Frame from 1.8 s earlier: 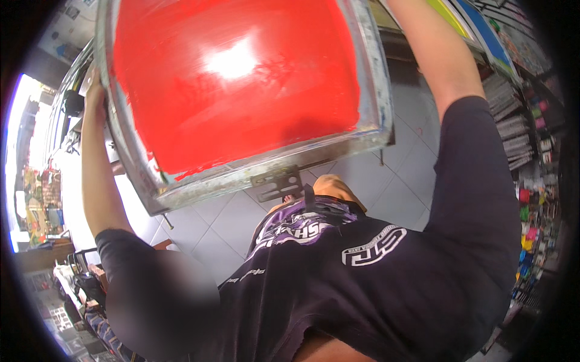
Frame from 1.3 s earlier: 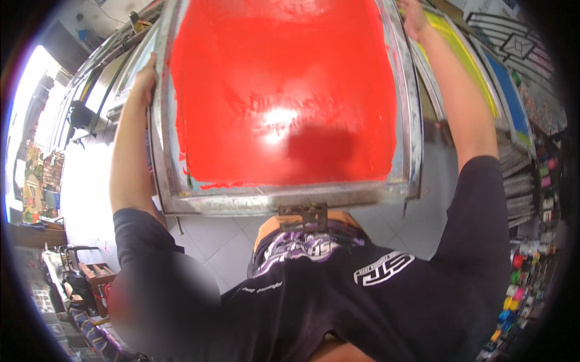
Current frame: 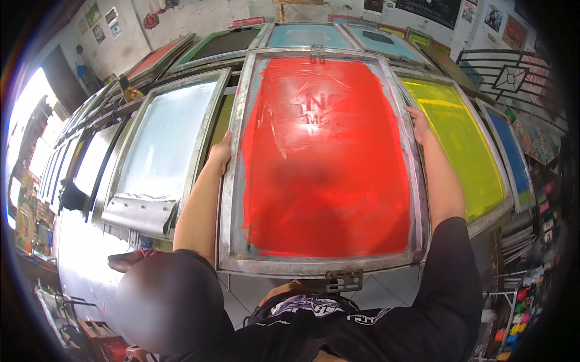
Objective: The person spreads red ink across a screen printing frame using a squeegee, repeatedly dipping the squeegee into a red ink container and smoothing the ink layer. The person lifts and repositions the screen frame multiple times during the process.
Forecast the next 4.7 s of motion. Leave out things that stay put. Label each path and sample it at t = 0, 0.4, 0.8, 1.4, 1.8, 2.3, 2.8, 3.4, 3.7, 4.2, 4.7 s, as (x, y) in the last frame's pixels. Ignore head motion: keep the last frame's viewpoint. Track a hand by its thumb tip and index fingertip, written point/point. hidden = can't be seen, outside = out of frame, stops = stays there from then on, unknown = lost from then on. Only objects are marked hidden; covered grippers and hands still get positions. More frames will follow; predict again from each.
red-coated screen printing frame: (324, 149) (324, 155) (329, 159) (322, 158) (322, 158) (322, 158) (322, 158) (322, 158) (323, 158) (328, 160) (334, 195)
left hand: (230, 130)/(227, 146) (230, 131)/(229, 145) (224, 126)/(223, 144) (188, 209)/(186, 204) (209, 273)/(213, 274) (215, 278)/(220, 279) (218, 281)/(220, 281) (207, 185)/(198, 181) (231, 147)/(219, 142) (232, 157)/(229, 142) (222, 239)/(211, 214)
right hand: (407, 105)/(400, 108) (402, 106)/(394, 109) (403, 103)/(401, 105) (459, 212)/(467, 193) (440, 259)/(445, 252) (435, 262)/(435, 255) (433, 264)/(434, 258) (447, 190)/(454, 181) (423, 160)/(429, 157) (420, 164)/(426, 162) (454, 237)/(460, 226)

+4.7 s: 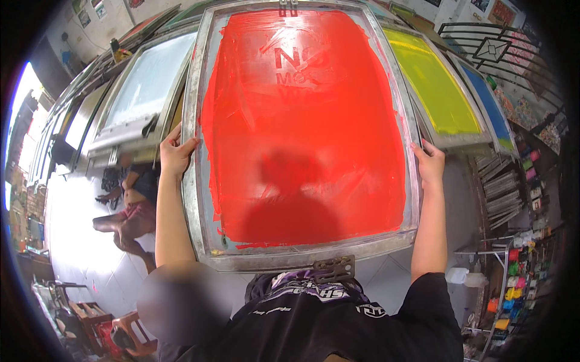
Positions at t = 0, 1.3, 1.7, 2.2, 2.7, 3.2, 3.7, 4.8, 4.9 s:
red-coated screen printing frame: (301, 122) (318, 145) (333, 145) (333, 149) (329, 112) (292, 81) (281, 79) stops
left hand: (197, 137)/(190, 119) (218, 252)/(211, 244) (231, 256)/(222, 247) (228, 255)/(221, 249) (207, 203)/(202, 195) (178, 86)/(164, 86) (200, 67)/(188, 68) (210, 79)/(200, 80) (208, 81)/(197, 81)
right hand: (412, 145)/(419, 140) (424, 241)/(416, 233) (424, 240)/(416, 231) (419, 242)/(413, 235) (439, 213)/(438, 203) (410, 103)/(420, 95) (373, 78)/(383, 79) (370, 84)/(379, 84) (370, 86)/(380, 85)

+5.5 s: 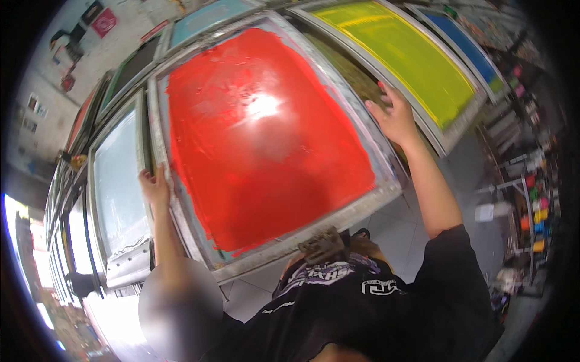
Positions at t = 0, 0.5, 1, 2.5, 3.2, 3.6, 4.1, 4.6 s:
left hand: (162, 163)/(148, 168) (310, 193)/(284, 173) (481, 176)/(482, 162) (524, 191)/(522, 174) stops
right hand: (370, 105)/(384, 84) (484, 229)/(486, 223) (498, 281)/(498, 281) (542, 199)/(541, 197) (541, 210)/(539, 206) (538, 207)/(536, 206) (535, 210)/(535, 206) (541, 213)/(540, 209)

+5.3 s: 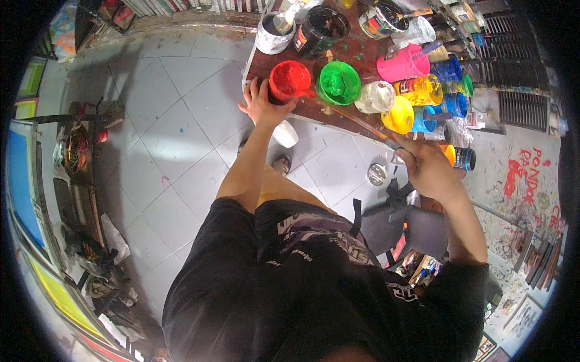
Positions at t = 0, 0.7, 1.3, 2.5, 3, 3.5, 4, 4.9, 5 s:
long ink spatula with dark handle: (361, 125) (325, 128) (340, 141) (292, 88) (304, 105) (321, 123) (334, 134) (302, 86) (297, 81)
right hand: (402, 153)/(395, 134) (353, 152)/(347, 163) (375, 166)/(371, 178) (309, 131)/(312, 117) (318, 149)/(320, 134) (344, 169)/(343, 152) (363, 180)/(361, 162) (324, 123)/(317, 129) (316, 116)/(310, 124)

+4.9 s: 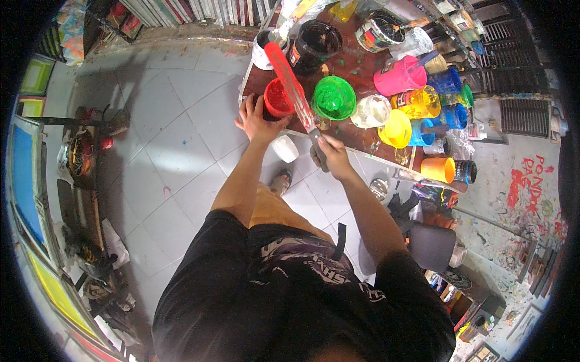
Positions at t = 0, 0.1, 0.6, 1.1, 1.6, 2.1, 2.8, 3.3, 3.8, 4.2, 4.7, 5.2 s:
long ink spatula with dark handle: (297, 101) (293, 96) (286, 106) (312, 143) (325, 155) (338, 139) (285, 89) (279, 79) (285, 92) (309, 132) (330, 150) (328, 133)
right hand: (319, 139)/(313, 145) (312, 132)/(306, 140) (311, 136)/(308, 147) (337, 173)/(333, 182) (355, 185)/(350, 192) (364, 185)/(358, 181) (306, 135)/(308, 119) (299, 128)/(301, 112) (307, 142)/(305, 123) (338, 180)/(330, 160) (370, 196)/(358, 176) (360, 180)/(356, 169)

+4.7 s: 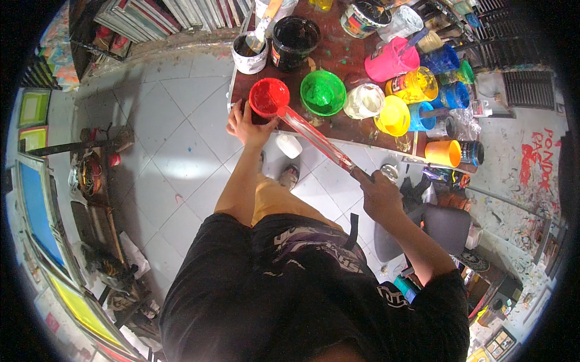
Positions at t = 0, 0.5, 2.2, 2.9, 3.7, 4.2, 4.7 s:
long ink spatula with dark handle: (324, 147) (320, 130) (334, 164) (323, 129) (363, 174) (237, 194) (156, 329)
left hand: (277, 119)/(252, 101) (279, 117)/(252, 100) (279, 121)/(252, 103) (279, 117)/(252, 99) (274, 122)/(235, 102) (208, 277)/(203, 279) outside/(216, 361)
right hand: (370, 190)/(356, 170) (357, 176)/(352, 164) (363, 191)/(361, 201) (352, 174)/(349, 165) (372, 218)/(378, 207) (280, 222)/(276, 208) (182, 329)/(175, 323)

